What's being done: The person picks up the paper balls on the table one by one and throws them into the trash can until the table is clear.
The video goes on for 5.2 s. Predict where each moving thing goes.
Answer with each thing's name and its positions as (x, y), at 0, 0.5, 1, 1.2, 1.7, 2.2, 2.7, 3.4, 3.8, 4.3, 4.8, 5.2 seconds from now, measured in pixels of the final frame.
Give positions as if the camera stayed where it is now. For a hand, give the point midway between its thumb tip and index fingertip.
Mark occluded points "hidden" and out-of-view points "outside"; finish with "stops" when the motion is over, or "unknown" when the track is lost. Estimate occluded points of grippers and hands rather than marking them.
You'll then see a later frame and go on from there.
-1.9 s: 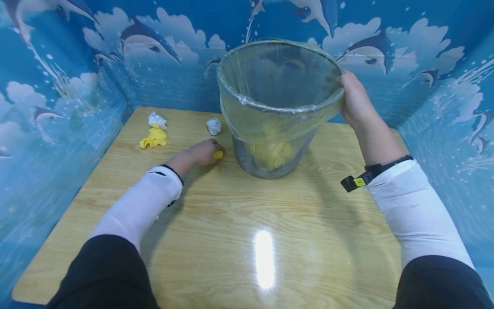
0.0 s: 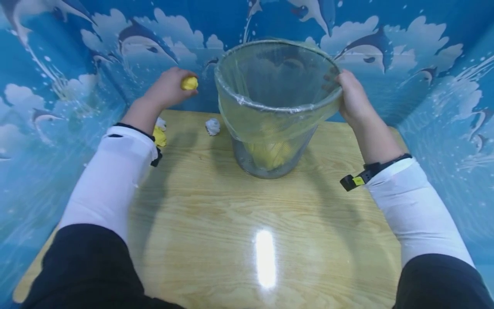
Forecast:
small yellow paper ball: (190, 83) (182, 62) (190, 44) (202, 42) (228, 40) (255, 46) (273, 55) (278, 70) hidden hidden hidden hidden
left hand: (195, 81) (187, 59) (195, 40) (208, 38) (235, 36) (261, 43) (279, 53) (286, 71) (290, 71) unknown

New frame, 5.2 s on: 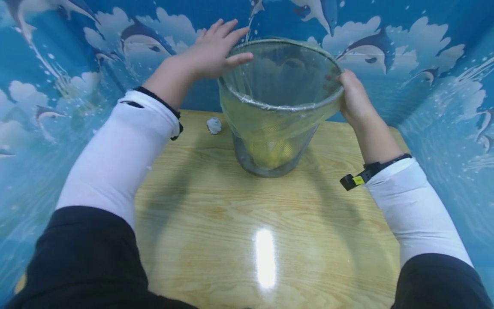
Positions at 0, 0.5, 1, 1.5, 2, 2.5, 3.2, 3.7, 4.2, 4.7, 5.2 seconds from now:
large yellow paper ball: hidden (156, 137) (156, 137) (156, 137) (156, 137) (156, 137) (162, 134) (163, 135) (165, 138) (166, 136) (167, 131)
left hand: (247, 40) (193, 30) (159, 52) (150, 79) (152, 102) (160, 118) (166, 128) (165, 136) (165, 139) (166, 135) (167, 130)

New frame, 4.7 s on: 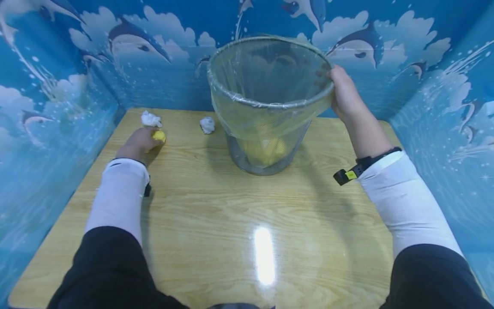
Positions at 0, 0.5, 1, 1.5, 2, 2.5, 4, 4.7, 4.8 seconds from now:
large yellow paper ball: (158, 136) (159, 132) (154, 120) (156, 100) (170, 73) (183, 51) (233, 38) (255, 53) (257, 55)
left hand: (158, 135) (159, 131) (156, 118) (158, 96) (173, 69) (186, 46) (239, 33) (262, 50) (263, 52)

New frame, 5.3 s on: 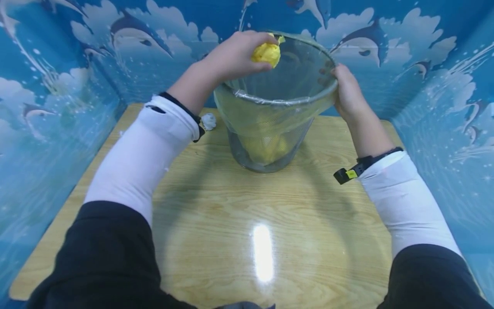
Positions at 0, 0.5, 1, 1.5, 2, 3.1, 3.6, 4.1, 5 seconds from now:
left hand: (273, 53) (276, 59) (265, 52) (237, 30) (200, 18) (201, 87) (211, 103) (217, 112) (214, 122)

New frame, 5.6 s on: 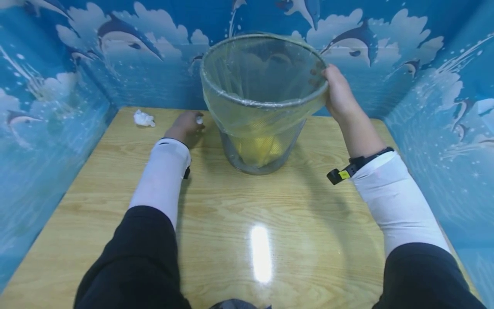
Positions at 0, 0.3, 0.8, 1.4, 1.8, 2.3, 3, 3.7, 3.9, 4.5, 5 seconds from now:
white paper ball: (199, 120) (193, 114) (178, 95) (169, 74) (167, 57) (163, 40) (182, 23) (221, 30) (229, 32) (247, 41) (257, 56)
left hand: (201, 120) (196, 114) (183, 93) (175, 70) (171, 51) (168, 35) (190, 16) (233, 27) (240, 29) (257, 40) (268, 53)

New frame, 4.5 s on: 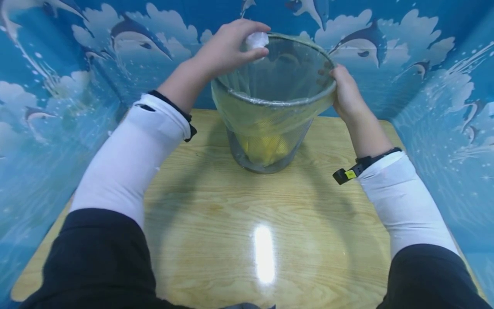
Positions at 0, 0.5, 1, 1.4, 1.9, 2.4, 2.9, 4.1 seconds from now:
white paper ball: (257, 41) (266, 57) hidden hidden hidden hidden hidden hidden
left hand: (266, 40) (277, 54) (281, 65) (278, 63) (273, 57) (256, 34) (212, 23) unknown

